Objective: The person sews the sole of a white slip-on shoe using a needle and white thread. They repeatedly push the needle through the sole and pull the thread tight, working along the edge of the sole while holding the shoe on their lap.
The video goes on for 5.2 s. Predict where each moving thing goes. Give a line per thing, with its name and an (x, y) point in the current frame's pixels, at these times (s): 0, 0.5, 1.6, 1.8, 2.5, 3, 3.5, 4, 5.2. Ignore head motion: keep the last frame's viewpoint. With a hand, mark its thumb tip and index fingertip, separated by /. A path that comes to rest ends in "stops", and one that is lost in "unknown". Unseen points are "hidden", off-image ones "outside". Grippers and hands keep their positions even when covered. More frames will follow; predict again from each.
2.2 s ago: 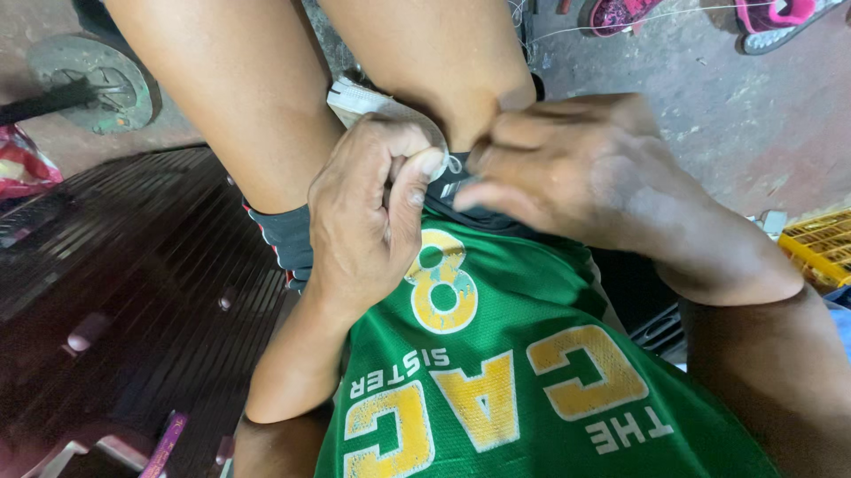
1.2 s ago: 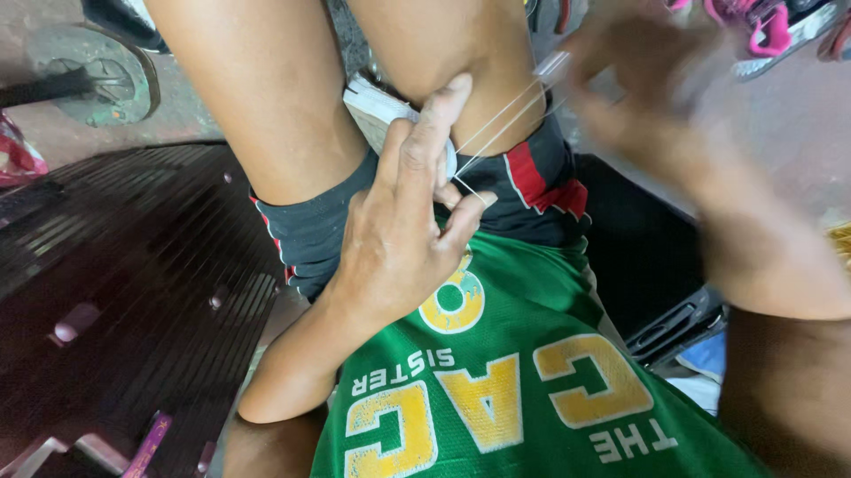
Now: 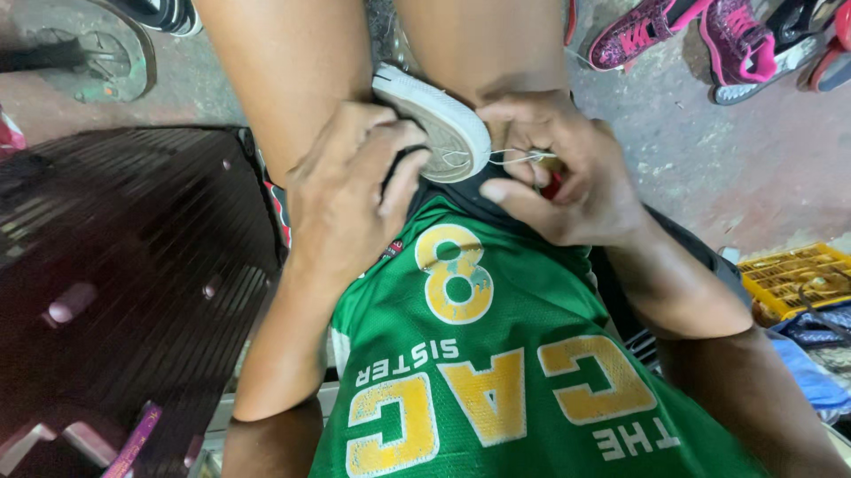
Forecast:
white slip-on shoe: (432, 122) (431, 123) (421, 109) (427, 112) (425, 107) (438, 117) (438, 108) (439, 101) (442, 95)
sewing awl with brass-colored handle: (548, 161) (524, 156) (502, 154) (510, 148) (496, 154) (520, 144) (582, 137) (587, 100) (529, 141)
white thread: (497, 157) (450, 155) (330, 184) (352, 161) (362, 80) (416, 165) (544, 129) (515, 115) (531, 83)
left hand: (420, 152)/(407, 138) (426, 173)/(409, 159) (227, 181)/(194, 239) (250, 149)/(220, 170) (442, 150)/(410, 180) (383, 159)/(386, 177) (464, 160)/(417, 159) (474, 175)/(407, 149) (481, 159)/(422, 135)
right hand: (492, 181)/(497, 111) (461, 167)/(470, 113) (441, 161)/(450, 115) (446, 169)/(457, 108) (449, 171)/(452, 96) (471, 178)/(487, 112) (581, 104)/(570, 125) (592, 56)/(567, 79) (532, 148)/(509, 125)

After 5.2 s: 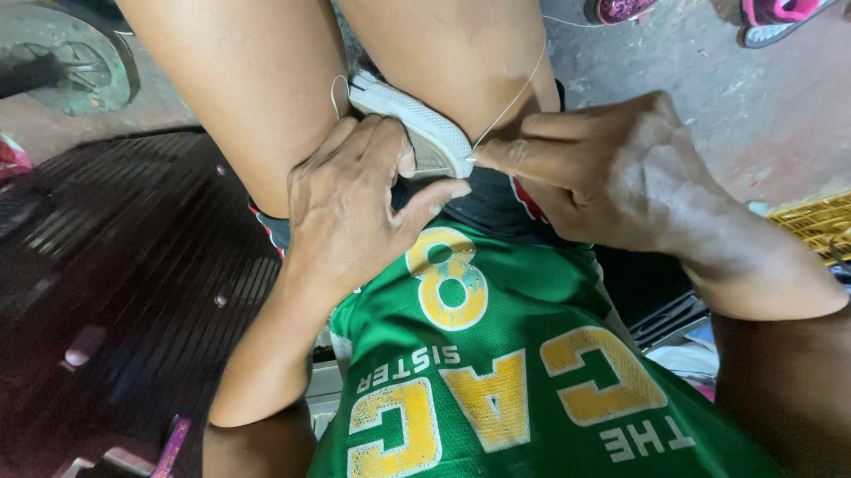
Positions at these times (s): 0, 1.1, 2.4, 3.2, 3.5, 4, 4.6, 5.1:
white slip-on shoe: (415, 123) (400, 123) (426, 139) (413, 145) (414, 142) (414, 130) (426, 137) (408, 137)
sewing awl with brass-colored handle: (512, 166) (501, 131) (570, 149) (524, 173) (511, 176) (487, 170) (594, 126) hidden
white thread: (511, 104) (511, 104) (466, 173) (435, 189) (447, 178) (451, 169) (526, 132) (517, 159)
left hand: (462, 187)/(397, 169) (453, 183)/(388, 158) (442, 198)/(425, 191) (401, 171)/(407, 172) (435, 188)/(430, 178) (439, 184)/(421, 173) (478, 182)/(412, 149) (519, 202)/(506, 167)
right hand: (516, 172)/(489, 152) (471, 140)/(484, 132) (526, 154)/(534, 146) (494, 174)/(491, 162) (497, 173)/(492, 165) (481, 183)/(499, 168) (551, 127)/(617, 127) (535, 163)/(610, 162)

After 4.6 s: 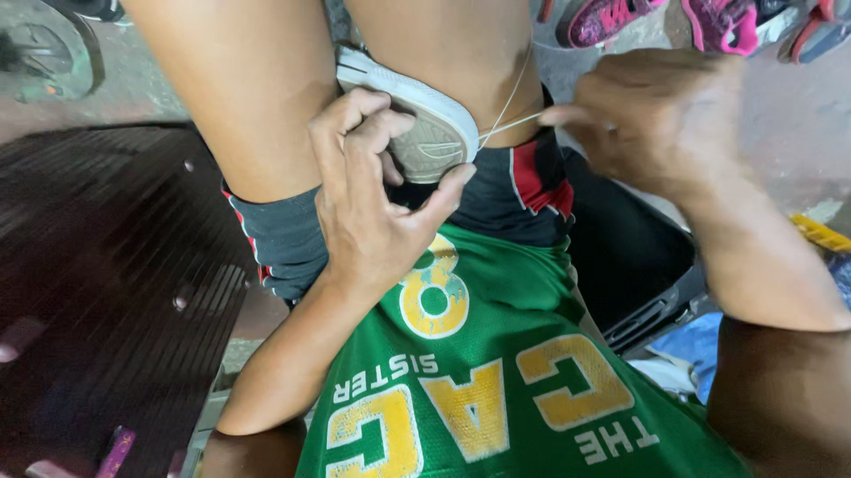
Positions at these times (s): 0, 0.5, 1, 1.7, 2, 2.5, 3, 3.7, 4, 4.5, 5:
white slip-on shoe: (412, 117) (399, 110) (407, 105) (393, 123) (386, 123) (390, 113) (395, 124) (394, 126) (391, 125) (385, 117) (393, 129)
sewing awl with brass-colored handle: (574, 117) hidden hidden hidden hidden (492, 183) (499, 157) (492, 163) (481, 167) (473, 165) (499, 169)
white thread: (508, 126) (503, 146) (478, 134) (470, 166) (546, 147) (466, 194) (450, 156) (417, 178) (406, 170) (327, 188) (359, 170)
left hand: (462, 167)/(398, 125) (504, 183)/(494, 141) (454, 148)/(454, 136) (486, 206)/(455, 96) (490, 207)/(450, 87) (448, 199)/(431, 118) (402, 168)/(383, 152) (379, 208)/(366, 207) (379, 197)/(360, 188) (206, 209)/(169, 279) (296, 180)/(253, 160)
right hand: (533, 117)/(596, 119) (519, 148)/(591, 148) (480, 213)/(500, 151) (533, 126)/(536, 122) unknown

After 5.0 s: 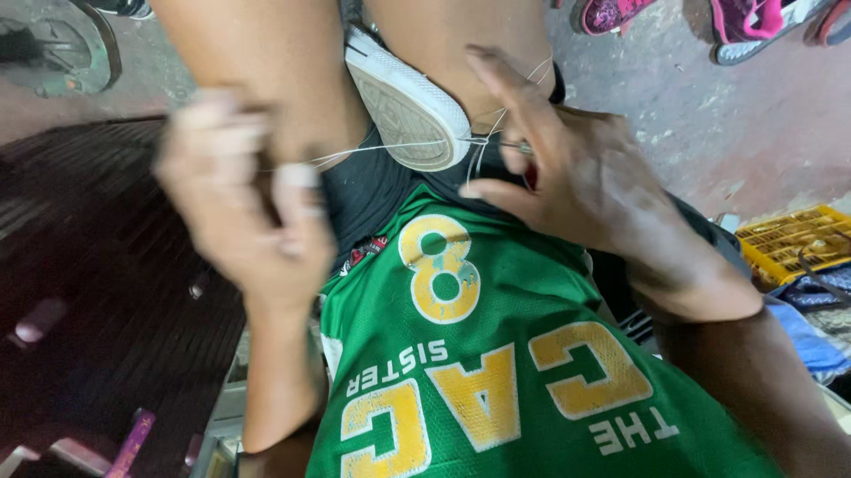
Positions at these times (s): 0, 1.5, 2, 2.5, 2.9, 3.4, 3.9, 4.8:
white slip-on shoe: (407, 106) (410, 91) (410, 91) (410, 92) (414, 86) (409, 74) (405, 79) (404, 49)
sewing awl with brass-colored handle: (516, 146) hidden (602, 59) (506, 140) (509, 138) (530, 104) (508, 97) (548, 73)
white thread: (372, 149) (473, 128) (513, 89) (431, 90) stops
left hand: (309, 159)/(267, 137) (441, 146)/(378, 171) (458, 167)/(379, 153) (459, 154)/(391, 138) (460, 160)/(394, 132) (458, 139)/(397, 87) (453, 141)/(392, 98) (483, 122)/(402, 71)
right hand: (473, 194)/(483, 64) (526, 94)/(532, 114) (621, 15)/(565, 43) (511, 140)/(479, 120) (514, 140)/(479, 117) (486, 106)/(480, 100) (473, 106)/(479, 102) (505, 93)/(512, 84)

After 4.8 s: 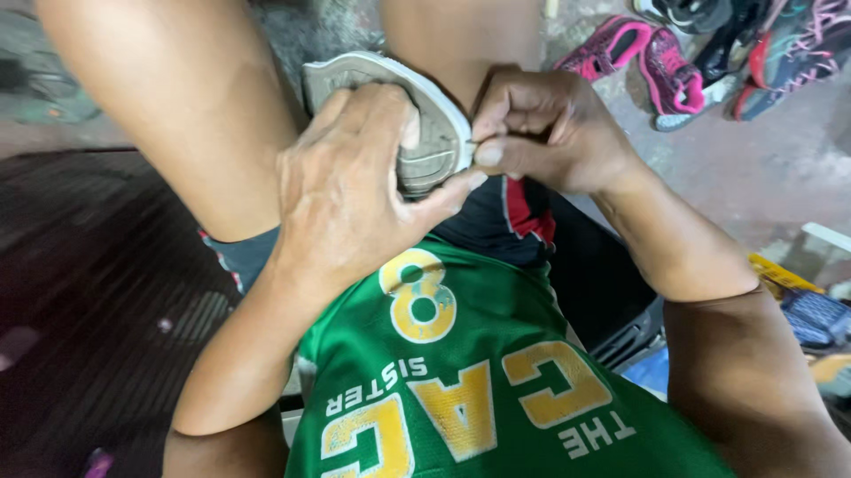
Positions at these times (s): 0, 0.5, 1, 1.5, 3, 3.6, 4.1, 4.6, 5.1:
white slip-on shoe: (403, 113) (404, 89) (407, 93) (409, 94) (407, 88) (400, 85) (401, 96) (391, 82) (381, 100)
sewing awl with brass-colored handle: (519, 137) (478, 115) (479, 113) (499, 101) (531, 107) (509, 104) (507, 97) (496, 79) (496, 105)
white thread: (425, 157) (425, 157) (425, 157) (425, 157) (425, 157) (425, 157) (425, 157) (425, 157) (290, 166)
left hand: (467, 174)/(402, 131) (472, 151)/(403, 111) (478, 153)/(407, 120) (477, 158)/(405, 124) (457, 145)/(398, 118) (456, 143)/(397, 111) (459, 142)/(388, 120) (455, 123)/(383, 105) (142, 195)/(155, 209)
right hand: (484, 151)/(489, 143) (478, 124)/(497, 110) (469, 134)/(520, 115) (474, 128)/(537, 109) (487, 113)/(474, 111) (475, 115)/(472, 110) (464, 113)/(477, 114) (461, 84)/(470, 98) (452, 112)/(464, 113)

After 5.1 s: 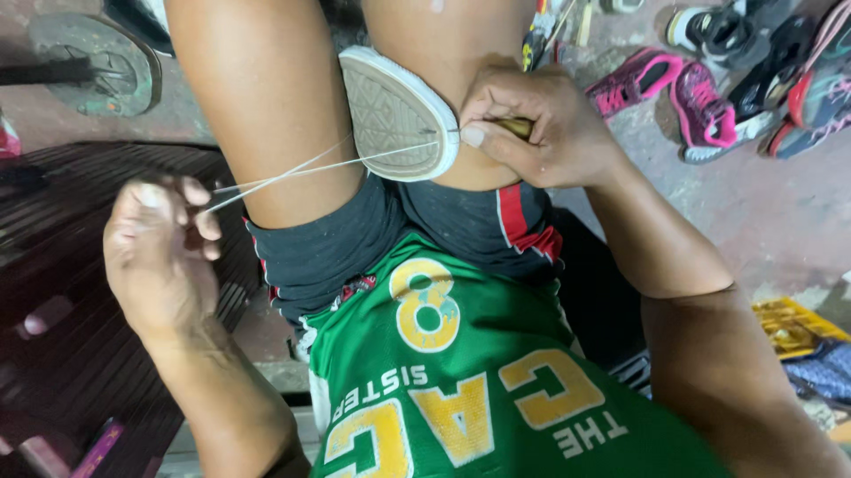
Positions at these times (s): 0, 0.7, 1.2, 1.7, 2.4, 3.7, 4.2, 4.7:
sewing awl with brass-colored handle: (508, 127) (510, 137) (471, 149) (475, 152) (490, 147) (540, 175) hidden hidden
white thread: (312, 170) (367, 185) (310, 173) (317, 179) (424, 151) (467, 167) (497, 138) (489, 148)
left hand: (177, 187)/(187, 200) (324, 194)/(313, 193) (384, 155)/(400, 144) (418, 174)/(410, 163) (462, 170)/(421, 141) (441, 180)/(450, 98) (488, 198)/(450, 101) (493, 194)/(431, 87)
right hand: (466, 131)/(477, 133) (472, 147)/(473, 140) (470, 155)/(471, 142) (486, 158)/(486, 149) (473, 165)/(536, 155) (491, 191)/(495, 184) (556, 101)/(548, 93) unknown

